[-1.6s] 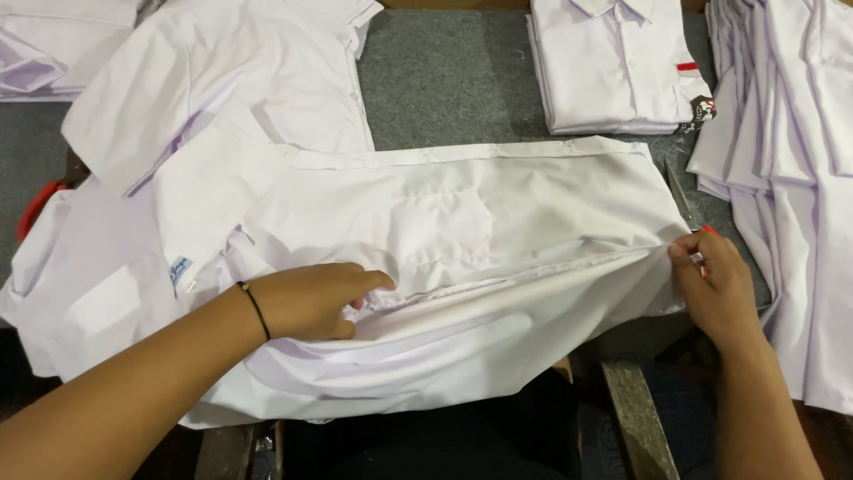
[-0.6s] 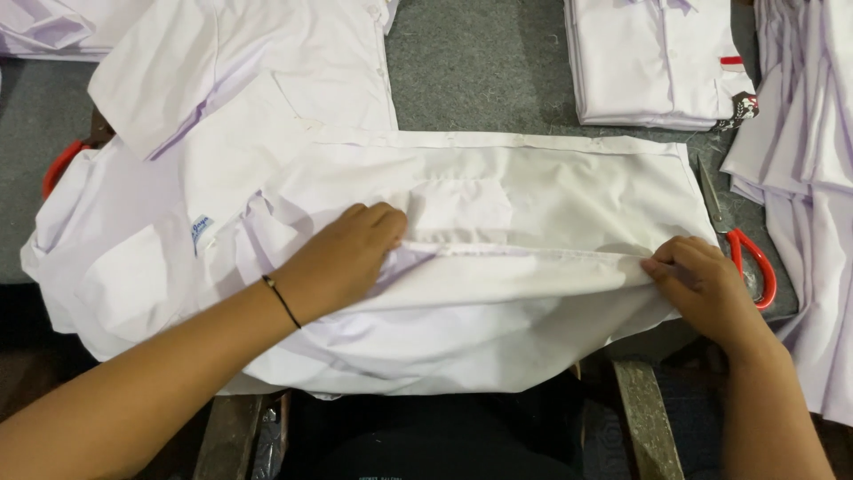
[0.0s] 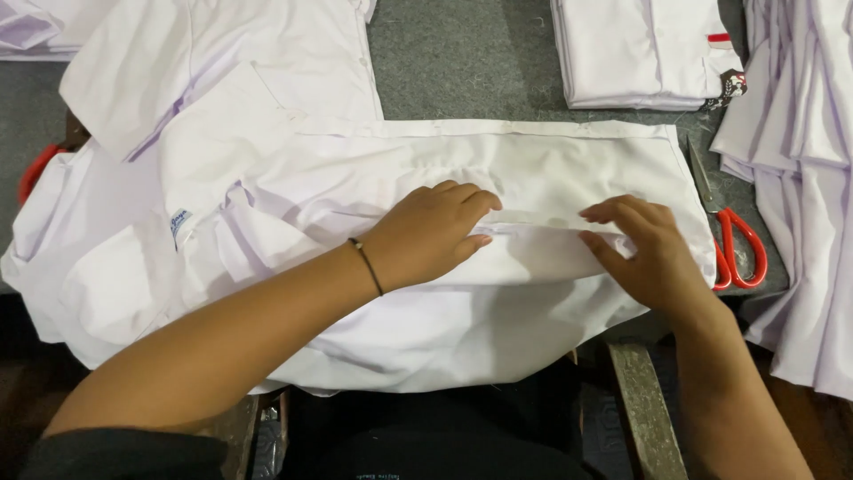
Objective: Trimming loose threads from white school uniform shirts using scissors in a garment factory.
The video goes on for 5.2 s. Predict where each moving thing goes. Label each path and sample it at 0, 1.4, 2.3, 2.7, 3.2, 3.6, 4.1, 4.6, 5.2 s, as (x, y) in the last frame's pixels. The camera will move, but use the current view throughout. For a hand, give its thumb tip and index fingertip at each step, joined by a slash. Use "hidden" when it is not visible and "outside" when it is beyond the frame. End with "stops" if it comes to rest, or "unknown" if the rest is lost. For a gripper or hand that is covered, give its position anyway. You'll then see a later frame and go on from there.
left hand: (485, 241)/(492, 212) (471, 233)/(493, 194) (471, 244)/(501, 201) (480, 246)/(504, 200) (498, 243)/(526, 195) (499, 240)/(528, 192) (495, 240)/(522, 198) stops
right hand: (587, 238)/(585, 221) (509, 228)/(506, 226) (566, 241)/(562, 242) (545, 252)/(548, 238) (524, 253)/(525, 245) (530, 249)/(532, 244) (529, 248)/(537, 237) (532, 246)/(533, 244) (518, 248)/(523, 239)

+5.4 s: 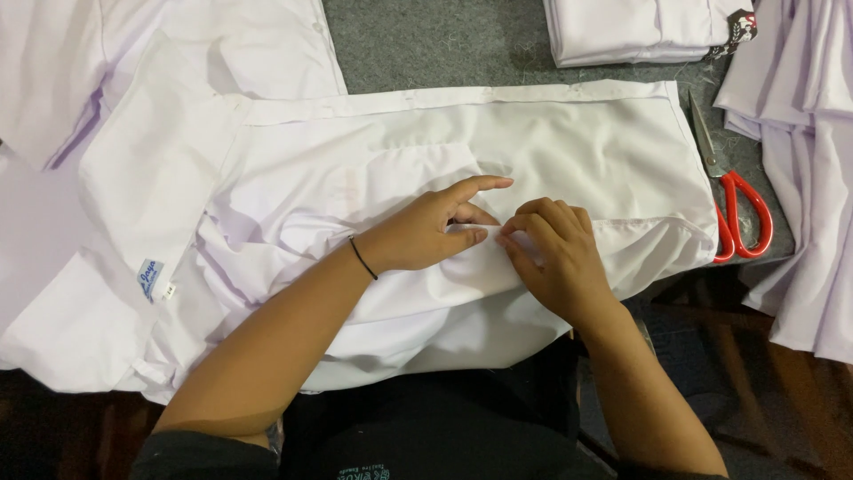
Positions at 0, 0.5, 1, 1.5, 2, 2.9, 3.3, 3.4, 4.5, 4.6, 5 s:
white school shirt with crest pocket and flag patch: (409, 233) (409, 232) (408, 232) (408, 233) (409, 236) (392, 246) (391, 244) (391, 244) (405, 239) (407, 238) (413, 241)
left hand: (478, 232)/(508, 183) (476, 235)/(510, 191) (492, 238)/(507, 228) (471, 209)/(487, 202) (412, 233)/(424, 223) (397, 238)/(403, 241) (392, 230)/(404, 236) (392, 230)/(404, 234) (398, 217)/(416, 214) (407, 224)/(423, 213) (408, 209)/(404, 220)
right hand: (505, 237)/(508, 230) (508, 241)/(510, 237) (510, 244)/(513, 245) (534, 298)/(532, 289) (505, 245)/(505, 218) (420, 245)/(411, 238) (416, 248)/(412, 252) (417, 247)/(416, 252) (648, 178)/(653, 188) (677, 183)/(668, 194) (665, 228)/(658, 230)

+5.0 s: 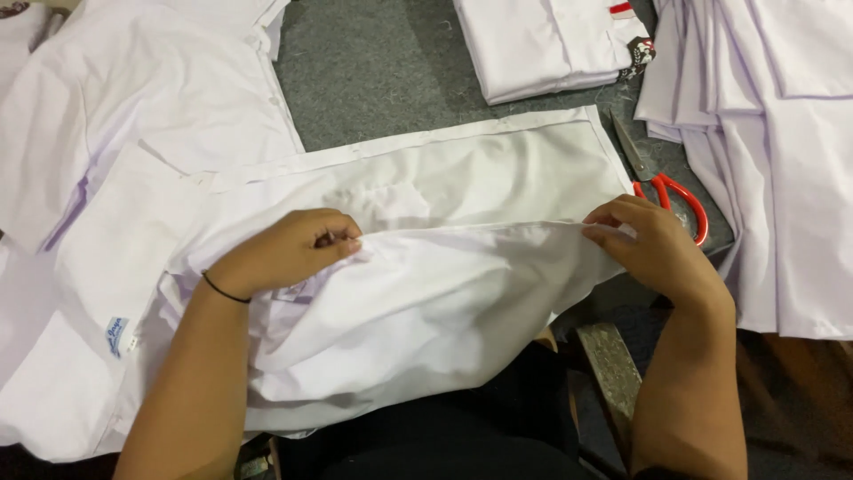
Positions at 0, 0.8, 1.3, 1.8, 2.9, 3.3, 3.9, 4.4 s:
white school shirt with crest pocket and flag patch: (367, 273) (370, 283) (371, 286) (375, 288) (371, 289) (362, 291) (360, 292) (371, 274)
left hand: (357, 245)/(357, 255) (401, 229)/(410, 209) (430, 222)/(442, 211) (435, 266)/(449, 268) (441, 258)/(449, 223) (438, 274)/(445, 242) (432, 277)/(442, 246) (298, 208)/(297, 174)
right hand: (593, 232)/(590, 235) (595, 270)/(594, 261) (617, 240)/(608, 225) (611, 242)/(604, 227) (594, 232)/(594, 237) (509, 160)/(489, 174) (600, 100)/(596, 103) (542, 156)/(581, 125)

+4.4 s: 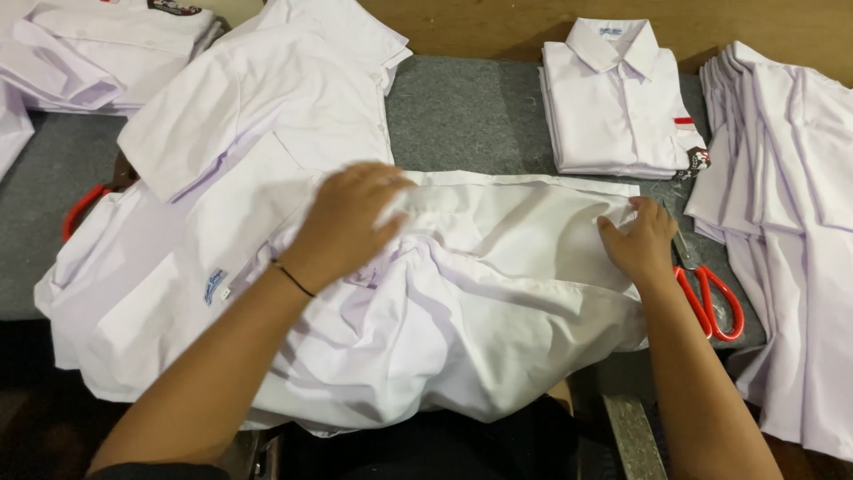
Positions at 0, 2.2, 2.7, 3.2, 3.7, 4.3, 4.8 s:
white school shirt with crest pocket and flag patch: (426, 291) (469, 271) (483, 263) (440, 255) (429, 287) (436, 292) (440, 268)
left hand: (405, 214)/(411, 186) (344, 219)/(357, 162) (346, 175)/(333, 152) (199, 195)/(255, 208) (271, 179)/(315, 176) (354, 145)/(345, 148) (334, 132)/(333, 94)

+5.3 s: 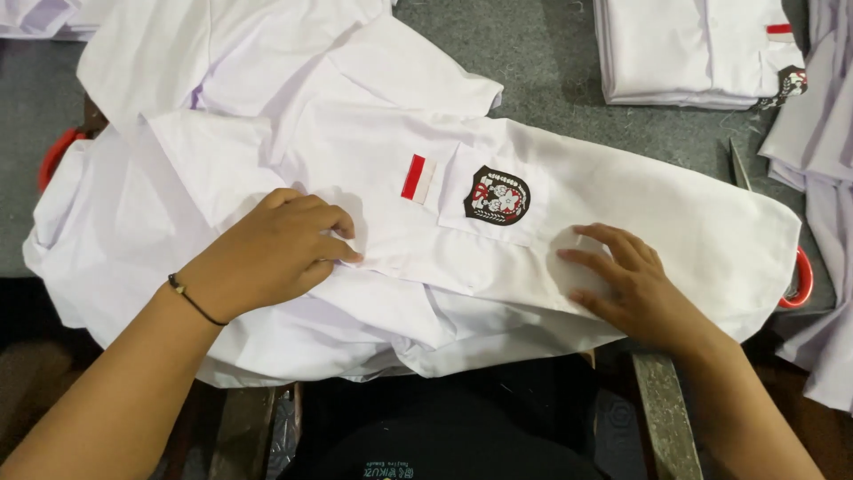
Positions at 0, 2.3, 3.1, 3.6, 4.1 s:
white school shirt with crest pocket and flag patch: (453, 233) (430, 245) (422, 242) stops
red-handled scissors: (794, 273) hidden hidden (528, 286) (502, 279)
left hand: (328, 254)/(355, 265) (389, 276)/(392, 274) (383, 261)/(385, 264) (383, 258)/(381, 266) (383, 254)/(380, 262)

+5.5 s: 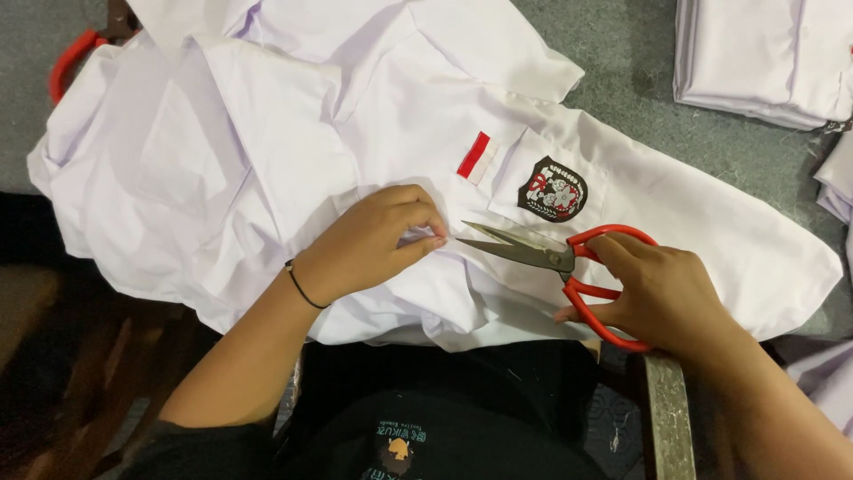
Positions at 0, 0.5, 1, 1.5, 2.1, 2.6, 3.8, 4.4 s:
red-handled scissors: (562, 261) (557, 263) (546, 265) (546, 268) (545, 271) (546, 271) (562, 272) (552, 264)
left hand: (441, 241)/(442, 245) (429, 226)/(431, 239) (418, 217)/(417, 227) (424, 215)/(420, 229) (425, 216)/(419, 227) (421, 217)/(417, 228) (440, 246)/(439, 246) (418, 231)/(430, 243)
right hand: (558, 319)/(579, 247) (554, 316)/(575, 249) (546, 310)/(571, 254) (546, 308)/(573, 258) (544, 306)/(575, 262) (548, 301)/(573, 263) (553, 322)/(578, 263) (549, 304)/(576, 252)

